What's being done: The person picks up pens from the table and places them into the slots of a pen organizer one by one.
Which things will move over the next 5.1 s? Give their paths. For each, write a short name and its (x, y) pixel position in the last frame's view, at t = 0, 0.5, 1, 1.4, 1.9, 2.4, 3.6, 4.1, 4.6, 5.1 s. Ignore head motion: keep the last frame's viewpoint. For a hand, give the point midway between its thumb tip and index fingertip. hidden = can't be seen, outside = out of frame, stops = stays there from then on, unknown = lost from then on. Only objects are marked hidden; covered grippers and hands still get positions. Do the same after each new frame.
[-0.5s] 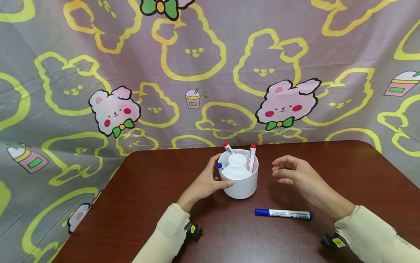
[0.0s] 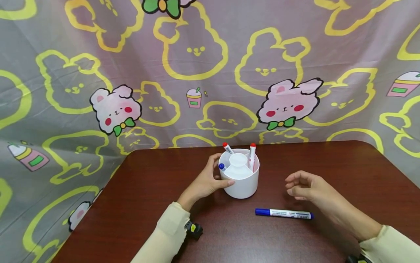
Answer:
white marker with blue cap: (284, 213) (284, 213) (284, 213) (284, 214) (284, 214) (284, 214) (286, 198) (285, 192) (284, 174) (282, 157)
right hand: (287, 187) (295, 200) (297, 206) (297, 213) (298, 218) (299, 220) (295, 194) (293, 183) (294, 162) (292, 146)

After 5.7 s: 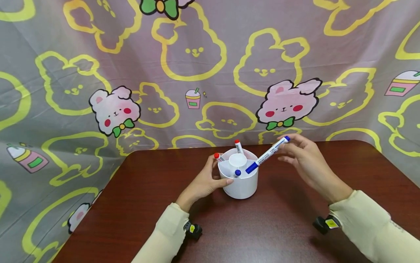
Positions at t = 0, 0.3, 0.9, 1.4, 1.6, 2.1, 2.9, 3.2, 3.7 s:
white marker with blue cap: (268, 154) (264, 154) (259, 157) (255, 161) stops
right hand: (278, 141) (274, 139) (264, 142) (258, 147) (256, 148) (255, 150) (254, 151) (255, 152) (262, 153)

